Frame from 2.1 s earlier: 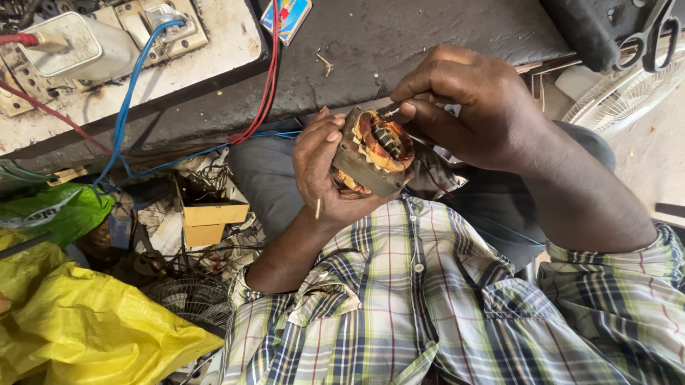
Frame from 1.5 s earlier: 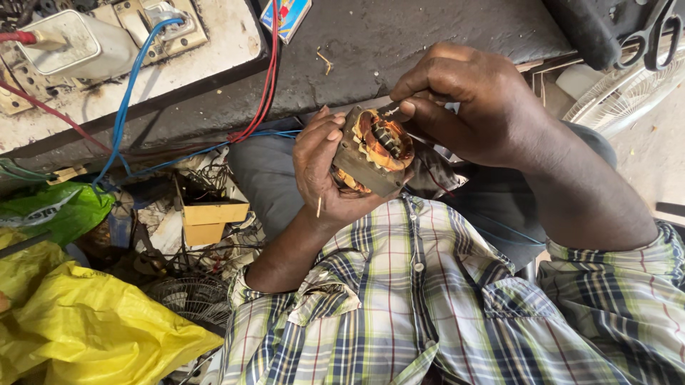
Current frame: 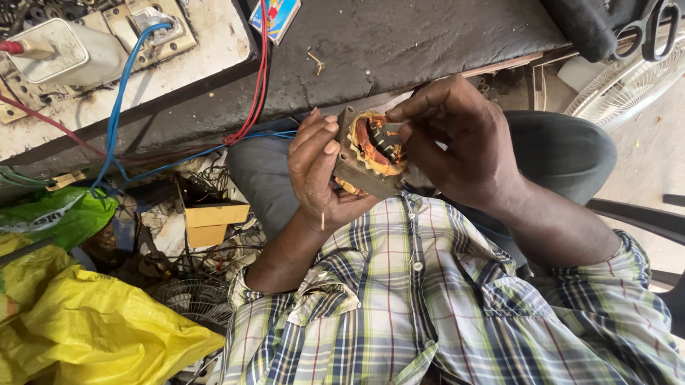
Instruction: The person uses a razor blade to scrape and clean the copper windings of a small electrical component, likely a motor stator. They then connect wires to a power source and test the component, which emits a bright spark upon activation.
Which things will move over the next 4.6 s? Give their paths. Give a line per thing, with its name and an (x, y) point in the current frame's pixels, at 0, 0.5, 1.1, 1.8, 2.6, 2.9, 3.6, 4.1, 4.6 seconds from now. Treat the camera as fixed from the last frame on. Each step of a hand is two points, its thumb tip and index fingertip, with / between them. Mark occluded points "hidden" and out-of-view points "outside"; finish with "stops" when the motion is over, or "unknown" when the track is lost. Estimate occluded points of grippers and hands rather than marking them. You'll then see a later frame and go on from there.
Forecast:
right hand: (404, 131)/(406, 117) (403, 130)/(405, 116) (402, 131)/(406, 112) (403, 130)/(403, 109) (413, 128)/(418, 108) (403, 132)/(409, 110) stops

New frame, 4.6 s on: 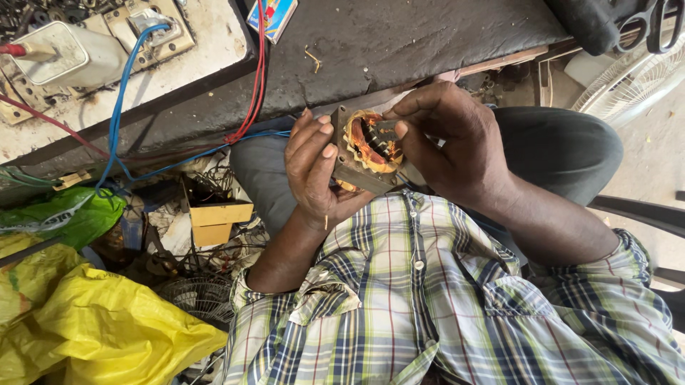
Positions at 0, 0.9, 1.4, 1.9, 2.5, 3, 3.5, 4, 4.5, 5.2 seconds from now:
motor stator with copper windings: (366, 150) (367, 149) (366, 148) (367, 149) (367, 148) (362, 150) (359, 146) (361, 144) (352, 143) (353, 141)
razor blade: (387, 127) (387, 125) (384, 128) (389, 126) (385, 128) (398, 135) (409, 121) (406, 107) (400, 108) (413, 105)
matchstick: (326, 222) (329, 223) (328, 222) (328, 221) (328, 220) (315, 218) (306, 207) (307, 205) (292, 196) (293, 192)
left hand: (396, 175)/(331, 148) (397, 175)/(335, 150) (397, 175)/(335, 150) (398, 172)/(335, 148) (397, 174)/(335, 148) (392, 178)/(321, 142) (395, 176)/(316, 135) (394, 174)/(320, 134) (390, 171)/(310, 126) (391, 170)/(312, 122)
right hand: (400, 130)/(404, 113) (401, 128)/(405, 112) (397, 135)/(397, 120) (400, 127)/(407, 112) (398, 135)/(400, 117) (413, 134)/(415, 112) (427, 123)/(434, 101) (419, 118)/(437, 92) (414, 119)/(421, 108) (425, 115)/(430, 95)

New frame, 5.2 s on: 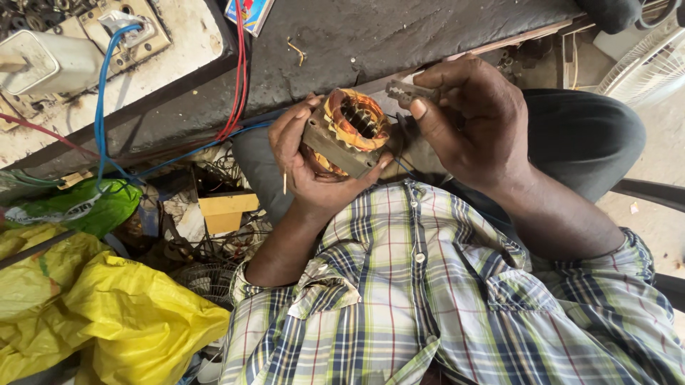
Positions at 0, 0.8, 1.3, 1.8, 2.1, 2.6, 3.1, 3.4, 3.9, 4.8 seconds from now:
motor stator with copper windings: (346, 132) (371, 99) (377, 86) (366, 91) (362, 96) (363, 98) (361, 98) (362, 98) stops
razor blade: (407, 94) (435, 61) (432, 55) (415, 54) (404, 57) (405, 56) (404, 56) (403, 56) (401, 56) (407, 46)
matchstick: (285, 184) (304, 143) (312, 127) (307, 147) (310, 153) (313, 153) (313, 157) (312, 155) (308, 149) (311, 137)
left hand: (387, 162)/(301, 113) (405, 140)/(336, 63) (409, 133)/(347, 45) (400, 130)/(317, 68) (395, 130)/(318, 81) (398, 132)/(323, 74) (399, 135)/(324, 80) (398, 134)/(323, 76) (398, 136)/(322, 72) (396, 130)/(323, 64)
right hand: (419, 104)/(423, 83) (440, 92)/(432, 70) (430, 95)/(426, 57) (414, 94)/(405, 53) (410, 102)/(394, 60) (415, 91)/(399, 68) (406, 99)/(394, 76) (404, 95)/(393, 75) (406, 95)/(395, 75) (406, 92)/(393, 50)

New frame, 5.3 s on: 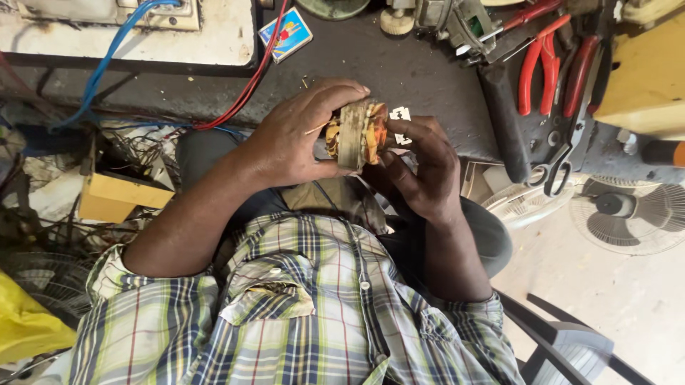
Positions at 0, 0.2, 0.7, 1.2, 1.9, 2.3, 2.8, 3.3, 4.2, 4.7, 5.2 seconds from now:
motor stator with copper windings: (356, 135) (356, 136) (355, 136) (355, 132) (354, 132) (352, 126) (348, 127) (346, 133) (344, 133) (346, 119) (342, 120)
razor blade: (400, 124) (399, 123) (400, 120) (399, 119) (395, 122) (406, 122) (400, 130) (404, 128) (412, 126) (402, 96) (401, 92)
matchstick: (315, 129) (315, 131) (318, 130) (318, 126) (312, 122) (309, 105) (310, 101) (309, 109) (306, 107) (302, 91) (299, 91)
left hand: (356, 179)/(363, 93) (355, 177)/(359, 95) (355, 176)/(358, 96) (355, 173)/(358, 93) (354, 172)/(358, 92) (352, 172)/(356, 84) (348, 178)/(353, 84) (345, 184)/(353, 88) (341, 184)/(350, 88) (340, 165)/(352, 76) (336, 169)/(348, 73)
right hand: (385, 156)/(390, 125) (384, 156)/(390, 124) (384, 156)/(389, 125) (384, 154)/(386, 126) (379, 155)/(381, 129) (390, 155)/(395, 128) (377, 159)/(385, 136) (383, 155)/(378, 144) (389, 151)/(394, 136) (419, 119)/(421, 102) (386, 154)/(378, 115)

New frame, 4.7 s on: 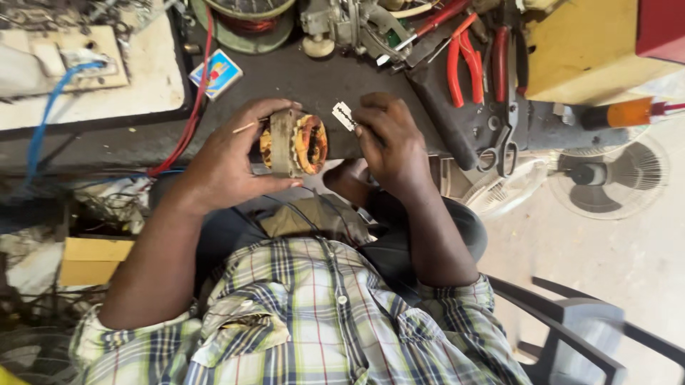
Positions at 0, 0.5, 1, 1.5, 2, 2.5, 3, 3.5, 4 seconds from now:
motor stator with copper windings: (293, 143) (289, 145) (291, 146) (292, 147) (291, 148) (290, 150) (289, 148) (280, 134) (300, 108)
razor blade: (346, 115) (336, 81) stops
matchstick: (246, 126) (243, 127) (247, 126) (249, 127) (248, 128) (247, 129) (244, 134) (222, 123) hidden
left hand: (297, 187)/(289, 105) (295, 191)/(284, 103) (295, 193)/(284, 103) (297, 196)/(286, 105) (297, 197)/(286, 104) (296, 197)/(285, 109) (294, 193)/(283, 105) (283, 177)/(275, 91) (292, 150)/(298, 123)
right hand: (361, 131)/(358, 116) (336, 168)/(320, 134) (332, 171)/(312, 136) (327, 164)/(311, 142) (328, 166)/(317, 146) (332, 165)/(326, 151) (331, 162)/(326, 149) (344, 163)/(352, 144) (464, 320)/(477, 301)

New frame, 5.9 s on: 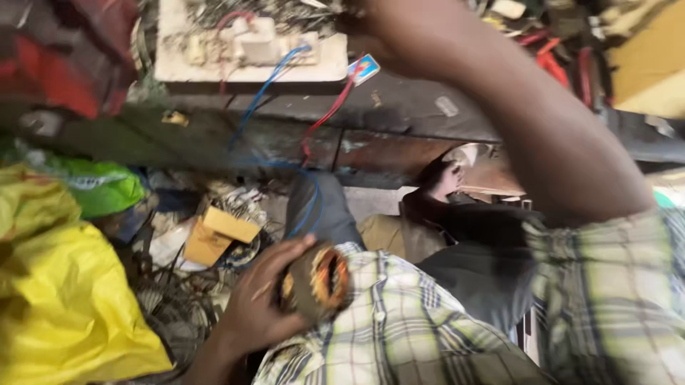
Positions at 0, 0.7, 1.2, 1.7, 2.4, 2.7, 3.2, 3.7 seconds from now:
motor stator with copper windings: (317, 283) (373, 204) (408, 174) (401, 149) (400, 108) stops
matchstick: (261, 291) (365, 161) (421, 120) hidden hidden hidden hidden hidden
blue wire: (233, 148) (233, 148) (233, 148) (233, 148) (233, 148) (233, 148) (218, 175) (274, 142)
left hand: (318, 315)/(299, 246) (404, 194)/(402, 125) (462, 143)/(449, 83) (443, 144)/(414, 101) (427, 158)/(381, 109) (283, 214)/(257, 209) (291, 261)/(274, 249) (328, 230)/(338, 210)
right hand: (341, 37)/(345, 14) (448, 197)/(441, 174) (453, 206)/(451, 184) (446, 224)/(436, 201) (410, 235)/(399, 213) (410, 236)/(399, 220) (413, 236)/(405, 218) (429, 212)/(419, 181)

